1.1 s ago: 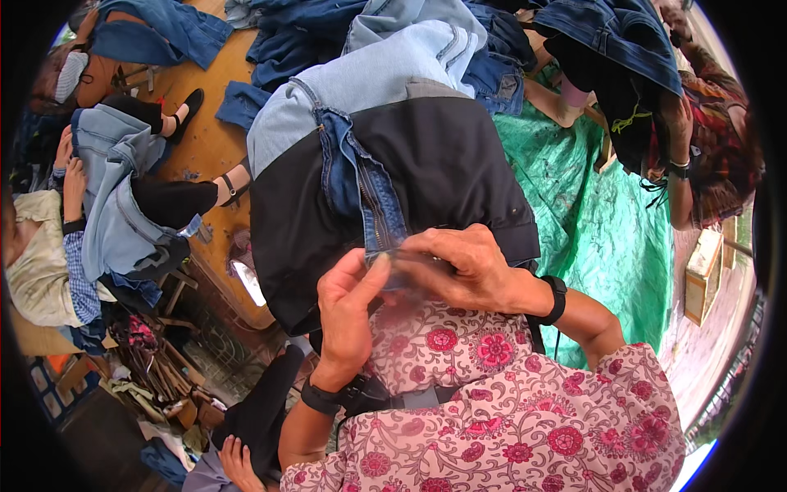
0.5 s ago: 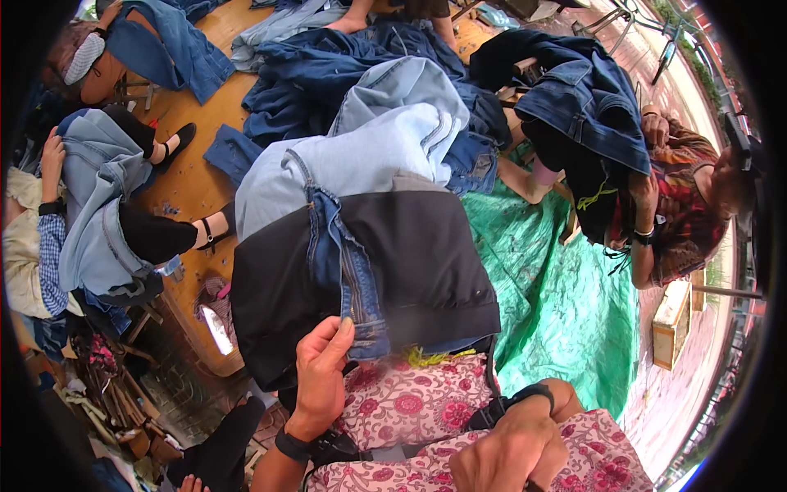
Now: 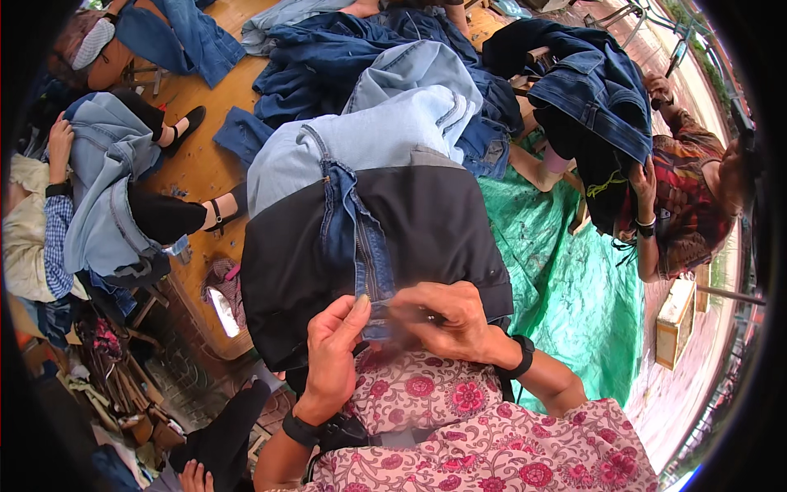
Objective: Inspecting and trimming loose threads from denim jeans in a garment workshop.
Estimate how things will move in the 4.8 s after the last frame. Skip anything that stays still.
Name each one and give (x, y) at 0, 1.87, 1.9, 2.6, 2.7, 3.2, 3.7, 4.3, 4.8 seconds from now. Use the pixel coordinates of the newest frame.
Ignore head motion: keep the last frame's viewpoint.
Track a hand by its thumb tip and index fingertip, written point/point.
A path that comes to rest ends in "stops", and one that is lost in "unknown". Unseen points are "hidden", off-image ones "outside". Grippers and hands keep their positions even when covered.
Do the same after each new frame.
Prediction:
black thread snips: (416, 314) (559, 255) (560, 255) (417, 299) (419, 298) (415, 303) (412, 308) (414, 294) (405, 308)
left hand: (362, 299)/(381, 308) (369, 303)/(384, 314) (368, 304)/(383, 316) (388, 333)/(381, 313) (388, 335)/(380, 313) (378, 320)/(381, 316) (385, 326)/(381, 314) stops
right hand: (402, 315)/(395, 299) (553, 253)/(556, 249) (548, 257)/(551, 251) (394, 315)/(403, 298) (394, 315)/(400, 303) (417, 315)/(424, 335) (411, 312)/(424, 325) (395, 313)/(403, 290) (399, 317)/(395, 292)

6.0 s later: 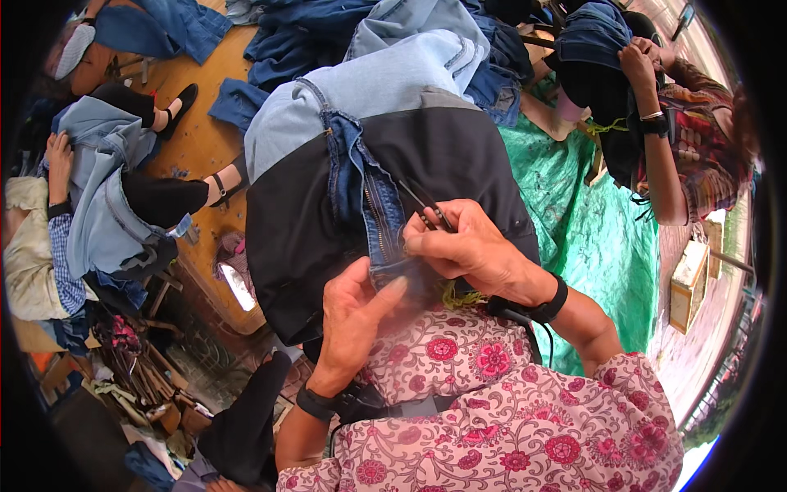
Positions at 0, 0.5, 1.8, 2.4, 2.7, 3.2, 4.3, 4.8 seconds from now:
black thread snips: (427, 210) (433, 246) (426, 249) (427, 221) (433, 239) (436, 264) (425, 258) (438, 242)
right hand: (413, 239)/(417, 248) (413, 257)/(415, 255) (414, 258)/(414, 250) (413, 255)/(418, 259) (417, 267)/(427, 277) (427, 278)/(451, 272) (424, 277)/(449, 261) (424, 258)/(441, 254)

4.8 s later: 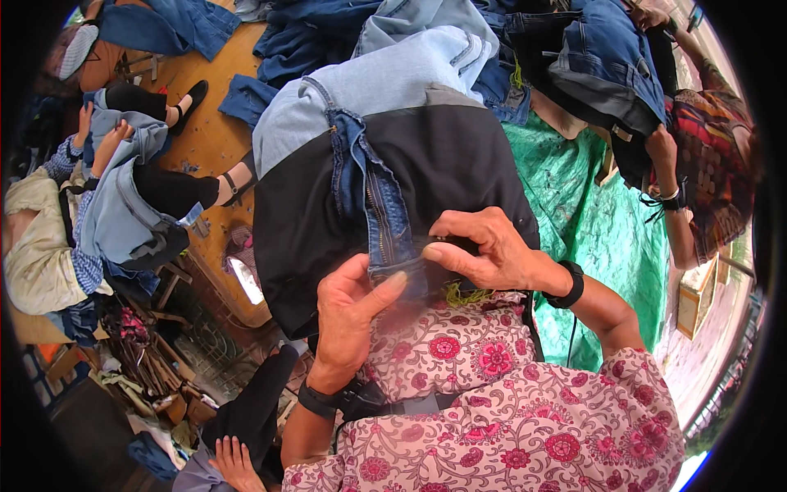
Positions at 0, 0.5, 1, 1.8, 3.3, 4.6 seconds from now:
black thread snips: (443, 241) (444, 256) (442, 257) (440, 262) (439, 261) (444, 240)
right hand: (428, 256)/(446, 253) (436, 275)/(464, 262) (434, 277)/(461, 262) (432, 282)/(459, 267) (432, 280)/(456, 265) (436, 262)/(455, 246)

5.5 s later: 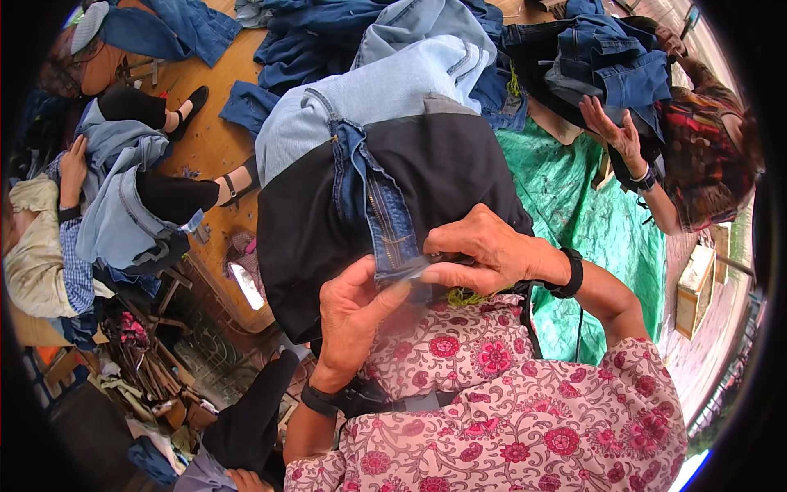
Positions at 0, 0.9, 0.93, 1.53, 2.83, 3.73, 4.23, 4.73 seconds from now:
black thread snips: (438, 260) (439, 254) (439, 255) (435, 244) (591, 219) (469, 274) (463, 270) (462, 268)
left hand: (408, 286)/(410, 261) (407, 279)/(407, 257) (408, 279)/(408, 257) (408, 282)/(407, 256) (396, 262)/(406, 254) (413, 264)/(425, 256) (414, 263)/(424, 251) (413, 261)/(423, 248)
right hand: (431, 279)/(446, 263) (426, 272)/(445, 262) (426, 272)/(445, 262) (417, 271)/(425, 247) (579, 217)/(582, 214) (459, 290)/(470, 270) (450, 288)/(465, 269) (447, 282)/(461, 267)

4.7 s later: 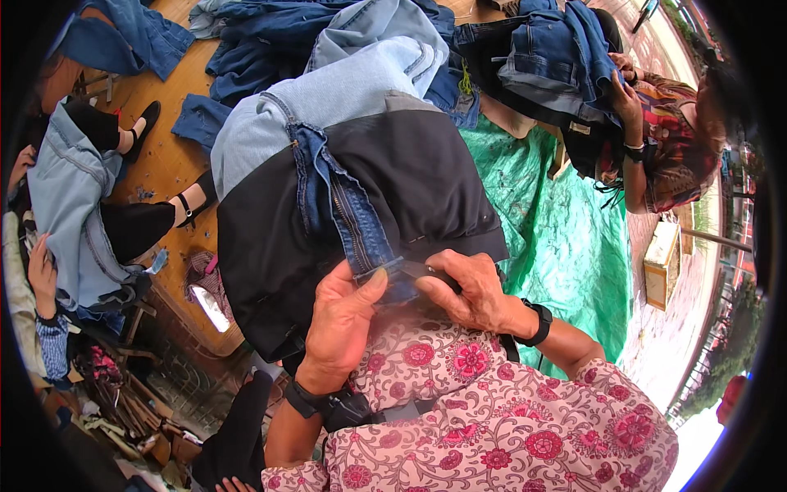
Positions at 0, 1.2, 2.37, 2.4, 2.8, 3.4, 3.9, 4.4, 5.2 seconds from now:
black thread snips: (429, 272) (478, 253) (418, 270) (416, 269) (383, 297) (414, 238) (383, 270) (403, 208) (419, 241)
left hand: (379, 271)/(387, 256) (378, 291)/(383, 277) (361, 310)/(364, 302) (362, 312)/(364, 302) (367, 311)/(368, 296) (368, 292)/(372, 287) (374, 287)/(374, 277) (375, 268)/(372, 255) (370, 256)/(374, 247)
right hand: (416, 288)/(428, 271) (467, 261)/(474, 259) (401, 285)/(409, 291) (398, 286)/(407, 293) (382, 302)/(362, 274) (394, 259)/(393, 245) (388, 284)/(377, 256) (394, 238)/(397, 245) (410, 258)/(425, 246)

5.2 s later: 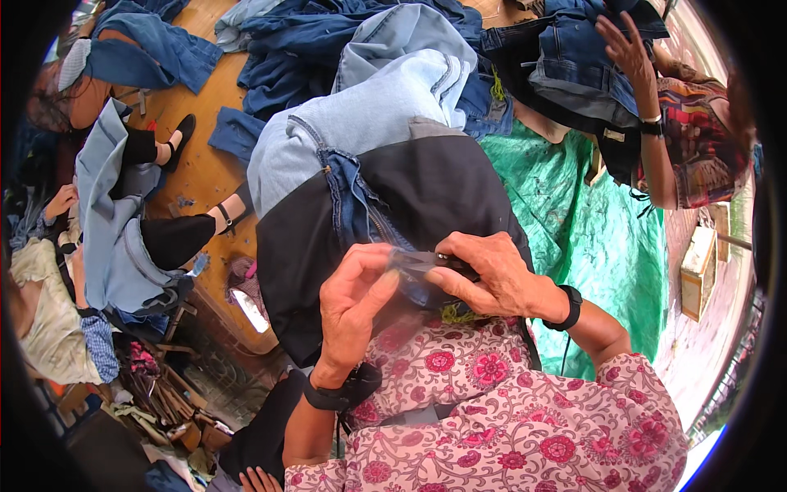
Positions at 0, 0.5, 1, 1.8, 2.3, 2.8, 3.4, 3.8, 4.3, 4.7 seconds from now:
black thread snips: (443, 261) (438, 265) (432, 270) (421, 271) (454, 234) (442, 304) (449, 287) (438, 257) (410, 272) (473, 219)
left hand: (395, 275)/(399, 266) (393, 282)/(399, 271) (396, 279)/(403, 270) (402, 283)/(401, 272) (390, 296)/(392, 295) (387, 294)/(391, 289) (391, 293)/(392, 290) (389, 291)/(392, 288) (396, 290)/(397, 286) (395, 290)/(399, 292)
right hand: (433, 278)/(449, 265) (432, 286)/(455, 266) (423, 292)/(445, 270) (420, 280)/(411, 256) (433, 242)/(440, 236) (433, 274)/(436, 322) (448, 245)/(446, 301) (411, 286)/(416, 260) (409, 286)/(408, 263) (444, 227)/(448, 219)

